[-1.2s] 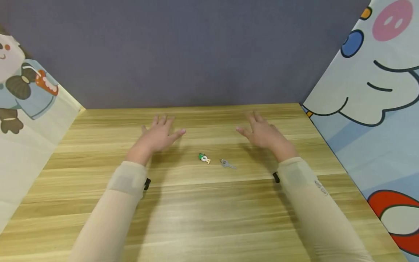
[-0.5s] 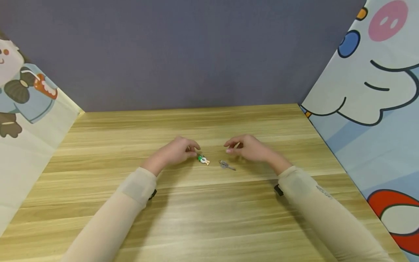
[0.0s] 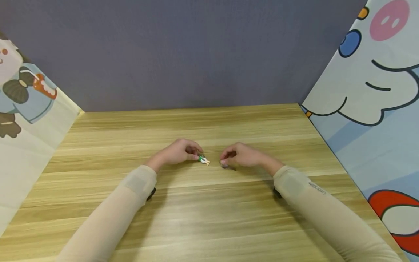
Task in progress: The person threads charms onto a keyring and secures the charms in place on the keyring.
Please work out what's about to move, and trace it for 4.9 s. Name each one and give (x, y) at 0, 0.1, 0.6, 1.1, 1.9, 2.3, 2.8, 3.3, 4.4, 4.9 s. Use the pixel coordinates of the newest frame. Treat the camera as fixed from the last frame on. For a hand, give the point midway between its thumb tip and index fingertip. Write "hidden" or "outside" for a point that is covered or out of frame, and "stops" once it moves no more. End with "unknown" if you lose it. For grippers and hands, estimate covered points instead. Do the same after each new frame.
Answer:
green and white charm with keyring: (204, 160) (204, 160) (204, 160) (204, 159) (198, 147) (196, 151) (204, 150) (209, 150) stops
small silver key-shaped charm: (226, 166) (226, 166) (227, 166) (227, 167) (226, 146) (230, 144) (232, 140) (227, 139) (219, 138) (219, 137)
left hand: (203, 157) (202, 157) (203, 159) (202, 155) (200, 138) (202, 140) (208, 137) (209, 136) (211, 136) (215, 138)
right hand: (223, 162) (222, 163) (224, 165) (226, 167) (227, 147) (226, 138) (225, 134) (221, 136) (216, 139) (218, 139)

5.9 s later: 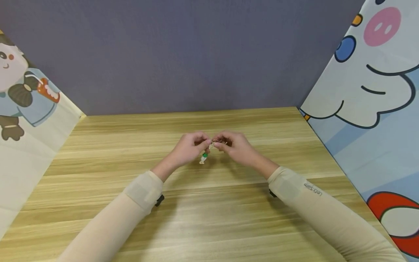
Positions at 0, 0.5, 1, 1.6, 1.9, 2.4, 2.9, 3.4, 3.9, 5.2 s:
left hand: (213, 143) (213, 146) (214, 146) (212, 140) (211, 138) (212, 143) (213, 149) (214, 156) (213, 146) (213, 135)
right hand: (214, 144) (214, 148) (217, 147) (215, 144) (214, 145) (215, 142) (216, 147) (219, 154) (217, 144) (216, 133)

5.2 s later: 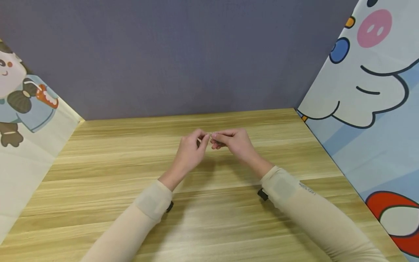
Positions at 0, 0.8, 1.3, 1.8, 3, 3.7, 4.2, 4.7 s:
left hand: (211, 137) (213, 148) (212, 156) (211, 146) (213, 143) (212, 143) (215, 144) (215, 146)
right hand: (213, 135) (214, 147) (215, 154) (213, 145) (217, 141) (218, 142) (219, 144) (218, 145)

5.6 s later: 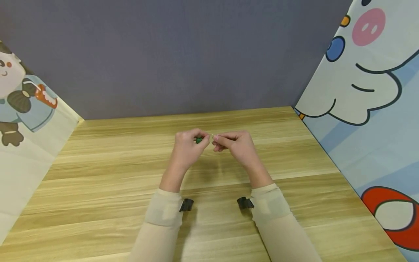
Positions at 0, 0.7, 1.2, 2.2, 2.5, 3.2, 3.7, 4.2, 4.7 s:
green and white charm with keyring: (198, 140) (198, 139) (199, 140) (202, 153) (205, 155) (203, 151) (199, 149) (197, 146) (198, 144)
left hand: (211, 137) (211, 134) (210, 134) (217, 157) (217, 158) (215, 154) (210, 150) (209, 144) (209, 143)
right hand: (215, 138) (215, 136) (214, 135) (218, 157) (219, 158) (218, 153) (214, 150) (214, 144) (213, 143)

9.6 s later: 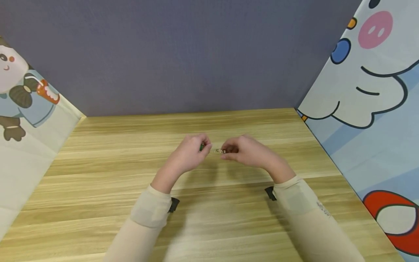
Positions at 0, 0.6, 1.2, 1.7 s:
green and white charm with keyring: (202, 146) (198, 152) (198, 155) (197, 161)
left hand: (212, 148) (208, 157) (203, 158) (200, 164)

